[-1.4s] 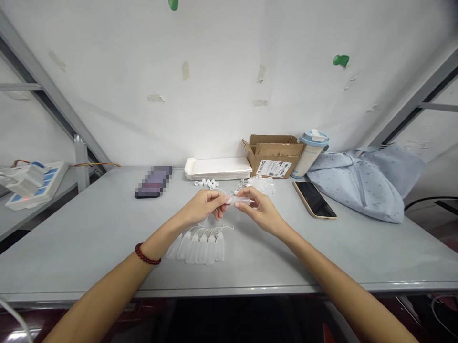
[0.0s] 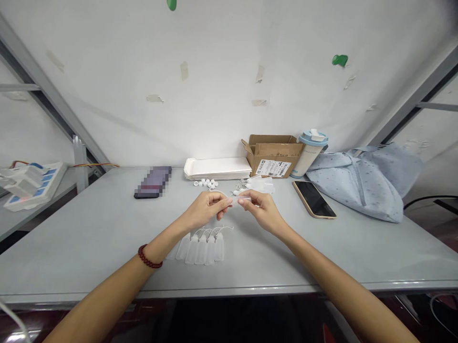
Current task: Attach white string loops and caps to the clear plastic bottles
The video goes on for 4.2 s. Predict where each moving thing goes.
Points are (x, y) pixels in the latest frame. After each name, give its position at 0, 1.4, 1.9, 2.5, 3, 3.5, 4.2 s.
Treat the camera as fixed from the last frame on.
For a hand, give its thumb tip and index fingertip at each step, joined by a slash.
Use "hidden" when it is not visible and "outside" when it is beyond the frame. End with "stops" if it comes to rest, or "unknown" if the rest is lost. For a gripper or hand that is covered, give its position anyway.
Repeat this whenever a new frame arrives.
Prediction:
clear plastic bottle: (240, 200) (257, 187) (258, 188) hidden hidden hidden hidden
clear plastic bottle: (219, 248) (219, 248) (219, 248) (219, 248) (225, 241) (229, 218) (228, 212)
small white cap: (231, 200) (247, 184) hidden hidden hidden hidden hidden
small white cap: hidden hidden hidden (200, 185) (212, 193) (218, 198) (224, 201)
left hand: (234, 199)/(227, 213) (193, 187)/(201, 183) (193, 190)/(201, 187) (202, 191)/(203, 187) (216, 195)/(213, 191) (221, 200)/(222, 196) (224, 203)/(228, 199)
right hand: (239, 199)/(236, 202) (256, 189)/(253, 184) (257, 190)/(255, 183) (230, 256)/(218, 251) (227, 249)/(222, 253) (228, 228)/(226, 224) (234, 227)/(227, 227)

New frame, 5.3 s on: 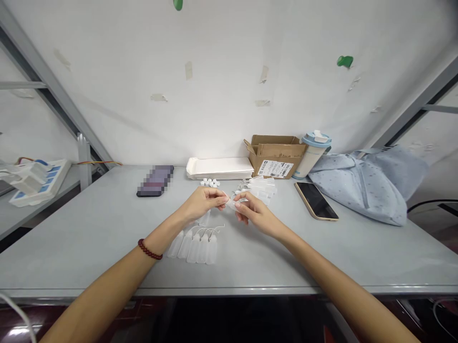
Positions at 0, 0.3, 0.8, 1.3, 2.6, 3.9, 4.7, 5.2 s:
clear plastic bottle: (235, 207) (239, 207) (239, 206) (239, 204) (240, 201) (256, 191) hidden hidden
small white cap: (228, 201) (228, 200) (228, 200) (228, 200) (230, 200) (247, 188) hidden hidden
small white cap: hidden hidden hidden hidden hidden (206, 183) (215, 189) (213, 185)
left hand: (231, 199)/(229, 203) (231, 203)/(231, 199) (233, 200)/(230, 207) (233, 201)/(232, 205) (233, 195)/(229, 211) (206, 188)/(213, 189) (219, 191)/(218, 200) (217, 188)/(215, 190)
right hand: (235, 204)/(235, 203) (237, 199)/(239, 203) (238, 197)/(241, 203) (238, 198)/(240, 203) (236, 202)/(235, 199) (251, 190)/(250, 188) (233, 213)/(227, 209) (215, 261)/(211, 259)

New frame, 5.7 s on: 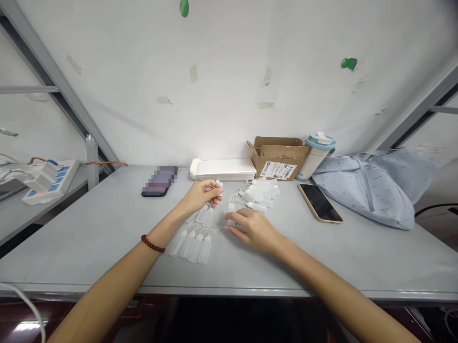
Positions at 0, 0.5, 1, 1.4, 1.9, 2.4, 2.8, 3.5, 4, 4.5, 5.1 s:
clear plastic bottle: (230, 215) (232, 216) (235, 210) (239, 208) (239, 207) (240, 204) (241, 204) (241, 199) (242, 200) (243, 202) (261, 187)
small white cap: (220, 191) (228, 202) (229, 201) (229, 200) (230, 200) (231, 201) (230, 200) (231, 198) (233, 200) (233, 202) (251, 185)
left hand: (227, 191)/(222, 193) (230, 199)/(231, 199) (231, 203)/(229, 199) (231, 201)/(233, 197) (232, 204)/(235, 200) (235, 198)/(230, 207) (235, 202)/(232, 199) (235, 201)/(228, 213) (235, 198)/(231, 212) (235, 204)/(233, 209) (200, 190)/(207, 183)
right hand: (227, 227)/(226, 222) (232, 226)/(227, 224) (238, 217)/(235, 217) (240, 206)/(242, 205) (243, 204)/(244, 204) (242, 200)/(245, 203) (242, 196)/(245, 202) (245, 197)/(243, 200) (245, 197)/(241, 198) (245, 196)/(253, 208) (262, 187)/(257, 181)

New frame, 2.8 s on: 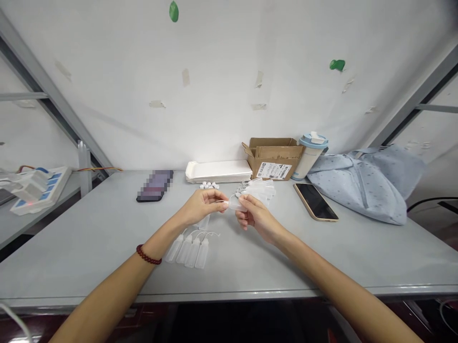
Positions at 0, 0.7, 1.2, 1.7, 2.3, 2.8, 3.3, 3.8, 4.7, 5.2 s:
clear plastic bottle: (237, 206) (237, 201) (237, 202) (239, 204) (256, 188) (256, 193) hidden hidden hidden hidden
clear plastic bottle: (202, 254) (202, 254) (202, 254) (202, 254) (202, 254) (202, 254) (202, 253) (217, 239) (230, 214) (235, 210)
small white cap: (226, 203) (227, 200) (229, 202) (229, 204) (247, 186) hidden hidden hidden hidden hidden
small white cap: hidden hidden hidden hidden hidden (202, 185) (202, 188) (216, 189) (224, 202) (225, 201)
left hand: (230, 205)/(228, 202) (230, 203)/(224, 216) (231, 201)/(227, 214) (231, 206)/(229, 211) (196, 193)/(203, 186) (197, 192)/(206, 186) (201, 190)/(206, 188) (218, 190)/(218, 188) (225, 201)/(228, 199) (225, 204)/(224, 199)
right hand: (238, 198)/(241, 204) (240, 199)/(239, 202) (240, 199)/(237, 200) (240, 198)/(249, 210) (258, 188)/(253, 182) (254, 194)/(249, 189) (212, 261)/(202, 251) (211, 256)/(213, 250) (233, 222)/(230, 224) (239, 209)/(240, 208)

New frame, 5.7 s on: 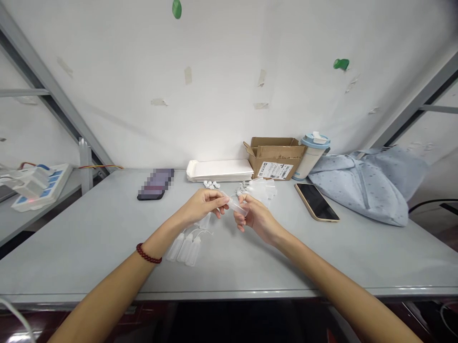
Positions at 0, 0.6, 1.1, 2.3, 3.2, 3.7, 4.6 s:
right hand: (241, 205)/(242, 205) (241, 204)/(242, 204) (241, 202)/(243, 204) (238, 200)/(235, 201) (239, 199)/(235, 198) (239, 200)/(240, 212) (237, 202)/(237, 209)

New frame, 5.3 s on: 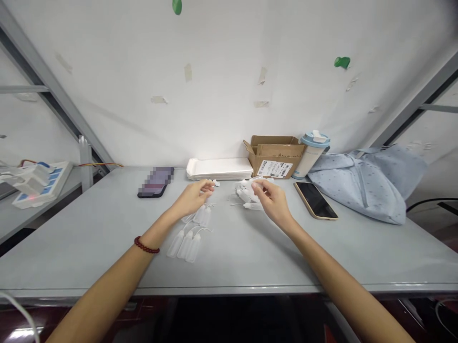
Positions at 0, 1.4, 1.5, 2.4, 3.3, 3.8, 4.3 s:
clear plastic bottle: (205, 217) (208, 217) (211, 215) (224, 207) (234, 207) (236, 206) (238, 207)
small white cap: hidden (206, 189) (205, 190) (221, 198) (226, 201) stops
left hand: (213, 192)/(217, 187) (202, 191)/(212, 189) (203, 190)/(211, 189) (223, 198)/(225, 195) (228, 201)/(229, 202) (229, 199)/(231, 200) (231, 205)/(233, 207)
right hand: (253, 184)/(250, 189) (210, 230)/(205, 221) (212, 228)/(208, 224) (226, 219)/(222, 220) (237, 204)/(238, 204) (238, 201)/(240, 203) (238, 200)/(241, 203)

